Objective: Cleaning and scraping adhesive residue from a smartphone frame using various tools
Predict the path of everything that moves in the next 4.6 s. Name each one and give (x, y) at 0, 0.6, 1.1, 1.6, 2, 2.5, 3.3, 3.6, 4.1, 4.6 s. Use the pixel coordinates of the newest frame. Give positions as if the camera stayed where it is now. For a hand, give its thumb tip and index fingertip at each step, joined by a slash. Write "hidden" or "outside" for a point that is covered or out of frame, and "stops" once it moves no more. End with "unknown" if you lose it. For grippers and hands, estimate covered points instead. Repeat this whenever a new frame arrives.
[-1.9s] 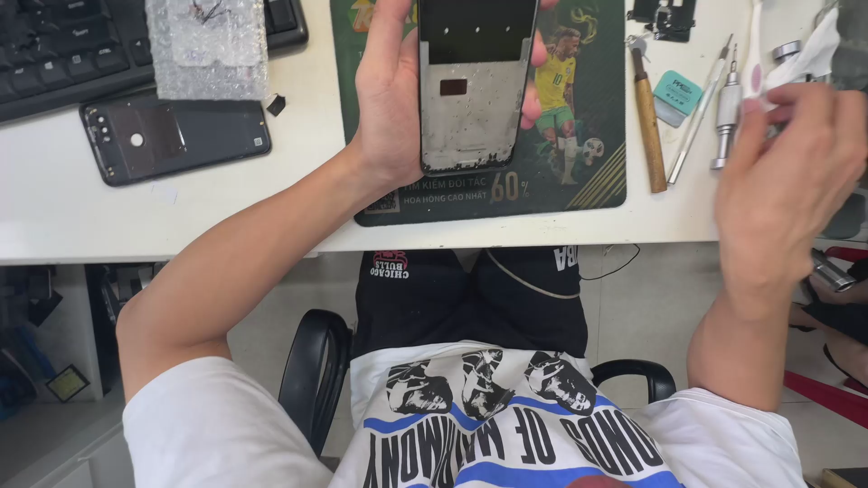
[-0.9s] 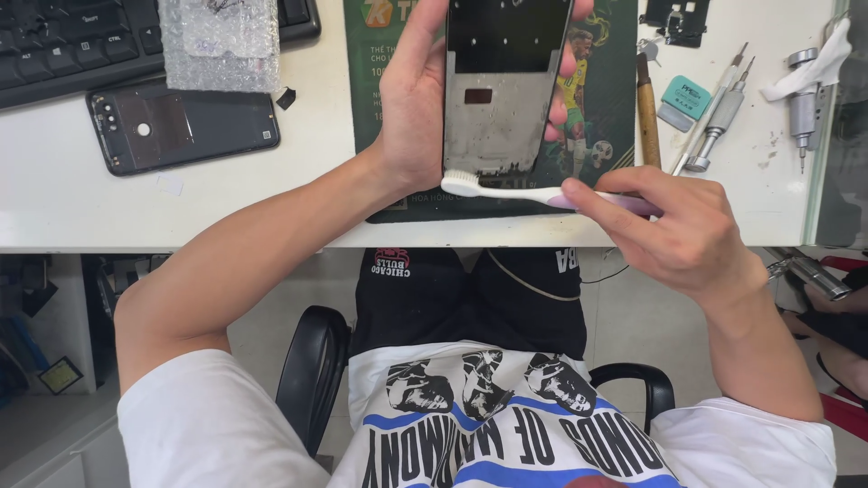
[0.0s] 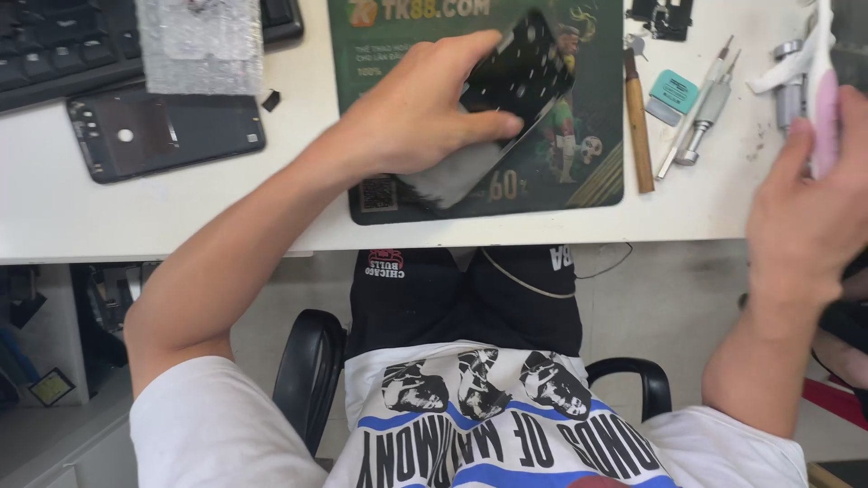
smartphone mid-frame: (488, 111) (474, 126) (473, 137) (471, 139) (469, 135) stops
white and pink toothbrush: (825, 88) (744, 57) stops
silver craft knife: (692, 111) (692, 111) (695, 87) (720, 62) (640, 12) outside outside outside (553, 1) outside
silver precision screwdriver: (709, 111) (709, 111) (709, 111) (746, 103) (738, 91) (728, 73) stops
left hand: (514, 125)/(491, 95) (491, 198)/(512, 78) (484, 179)/(499, 121) (488, 182)/(497, 123) (487, 176)/(498, 118) (495, 173)/(499, 116) stops
right hand: (797, 123)/(838, 90) (652, 125)/(658, 109) (710, 107)/(711, 96) (744, 104)/(750, 111) (657, 115)/(665, 84) (586, 105)/(573, 98) (596, 94)/(576, 98) (601, 95)/(576, 98) (606, 103)/(575, 102) (609, 101)/(575, 100)

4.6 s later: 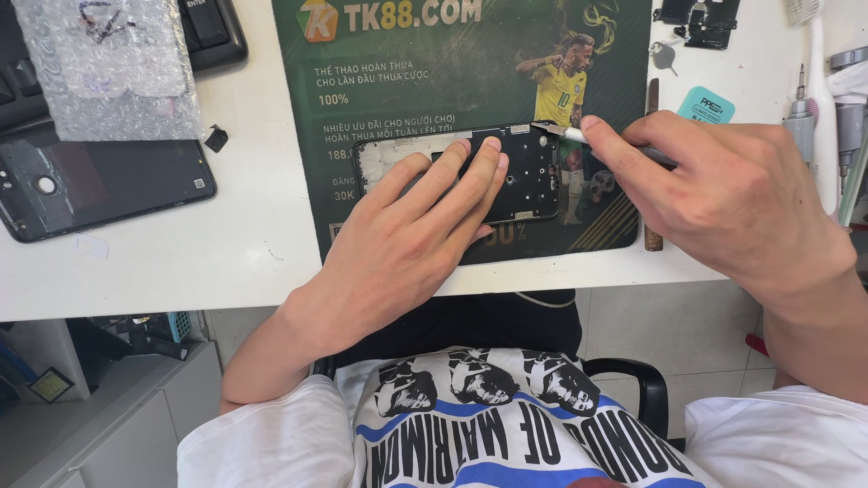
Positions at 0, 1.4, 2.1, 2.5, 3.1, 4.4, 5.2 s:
silver craft knife: (578, 136) (579, 136) (577, 138) (579, 137) (548, 141) (546, 143) (749, 106)
right hand: (635, 127)/(593, 126) (628, 133)/(593, 128) (621, 134)/(590, 128) (613, 135)/(596, 129) (609, 127)/(566, 129) (595, 130)/(564, 132) (661, 156)/(649, 167)

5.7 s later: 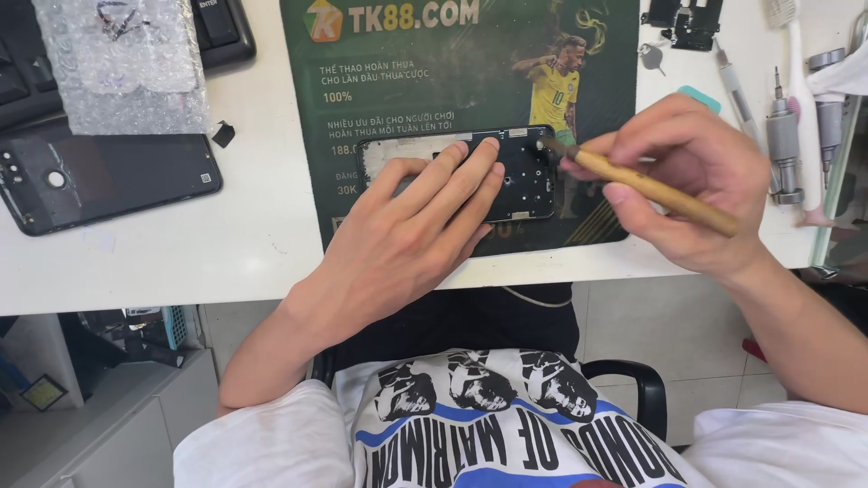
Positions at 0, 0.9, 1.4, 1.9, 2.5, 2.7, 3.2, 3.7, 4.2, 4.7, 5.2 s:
wooden-handled scraper: (637, 183) (612, 181) (609, 186) (580, 188) (588, 191) (562, 192) (572, 191) (546, 197) (566, 196) (549, 195) (531, 194)
left hand: (492, 215)/(497, 167) (488, 215)/(496, 166) (471, 208)/(496, 168) (472, 208)/(497, 169) (461, 212)/(496, 169) stops
right hand: (611, 184)/(620, 147) (578, 177)/(576, 146) (571, 175)/(569, 145) (553, 175)/(548, 148) (560, 173)/(555, 151) (538, 177)/(534, 153) (542, 175)/(537, 152) (523, 179)/(517, 156) (536, 178)/(531, 154) (524, 179)/(518, 154) (509, 179)/(498, 156)

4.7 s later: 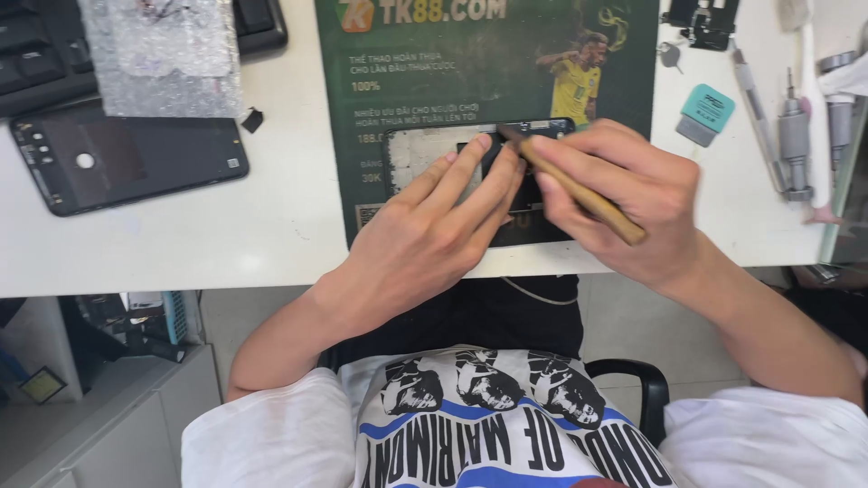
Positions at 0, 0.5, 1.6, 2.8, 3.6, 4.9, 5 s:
wooden-handled scraper: (572, 183) (555, 181) (534, 181) (502, 177) (515, 174) (622, 189) (630, 184)
left hand: (487, 203)/(520, 165) (486, 206)/(515, 168) (485, 209)/(502, 183) (475, 209)/(485, 199) (485, 223)/(506, 184) (487, 218)/(514, 174) (487, 218)/(514, 174)
right hand: (547, 167)/(542, 143) (533, 167)/(524, 144) (506, 171)/(495, 146) (477, 173)/(457, 142) (495, 170)/(475, 138) (599, 173)/(601, 144) (605, 171)/(607, 143)

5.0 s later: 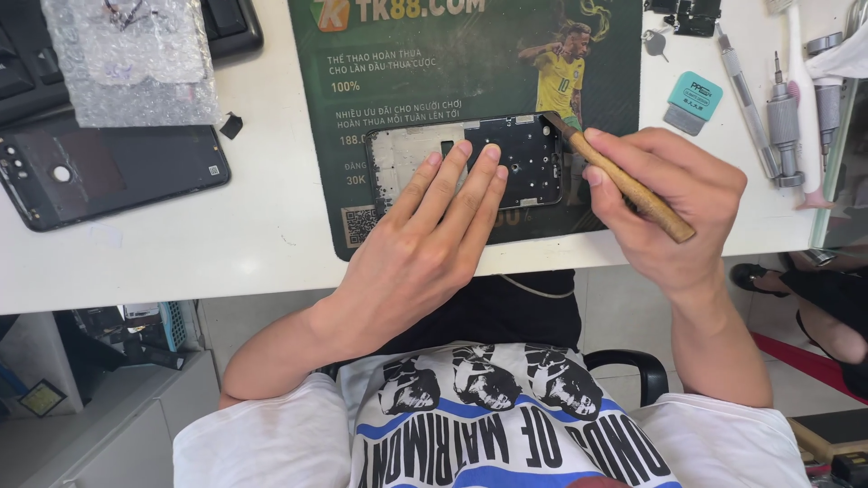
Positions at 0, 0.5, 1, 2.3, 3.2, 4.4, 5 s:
wooden-handled scraper: (618, 176) (573, 198) (566, 196) (616, 179) (609, 165) (551, 176) (593, 172)
right hand: (593, 164)/(594, 136) (562, 186)/(570, 152) (558, 181)/(564, 148) (594, 168)/(594, 136) (580, 155)/(575, 126) (530, 166)/(521, 136) (549, 163)/(544, 133)

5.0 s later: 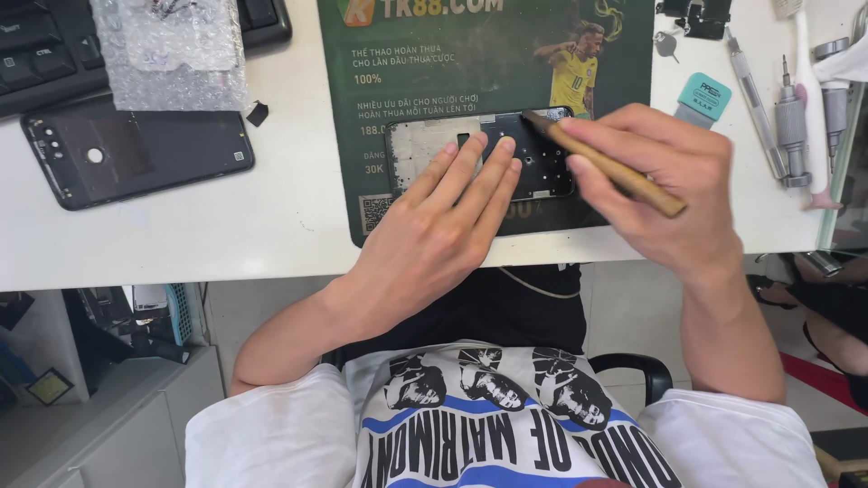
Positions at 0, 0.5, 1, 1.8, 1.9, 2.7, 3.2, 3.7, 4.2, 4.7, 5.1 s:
smartphone mid-frame: (480, 159) (478, 160) (479, 160) (481, 153) (482, 153) (480, 154) (532, 238) (498, 225) stops
wooden-handled scraper: (602, 163) (519, 164) (529, 145) (577, 126) (571, 123) (522, 84) (660, 182) (624, 184) (610, 171) (610, 171) (596, 172)
left hand: (479, 204)/(513, 162) (483, 203)/(501, 174) (495, 203)/(509, 169) (509, 184)/(513, 159) (508, 185)/(512, 158) (511, 216)/(522, 167) (521, 279)/(509, 262) (488, 235)/(505, 218) (490, 241)/(505, 216) stops
right hand: (559, 154)/(555, 125) (500, 160)/(480, 131) (502, 144)/(484, 114) (553, 135)/(529, 107) (546, 133)/(521, 106) (498, 101)/(469, 66) (644, 201)/(600, 161) (591, 179)/(581, 146) (582, 166)/(577, 144) (581, 164)/(575, 144) (561, 162)/(555, 143)

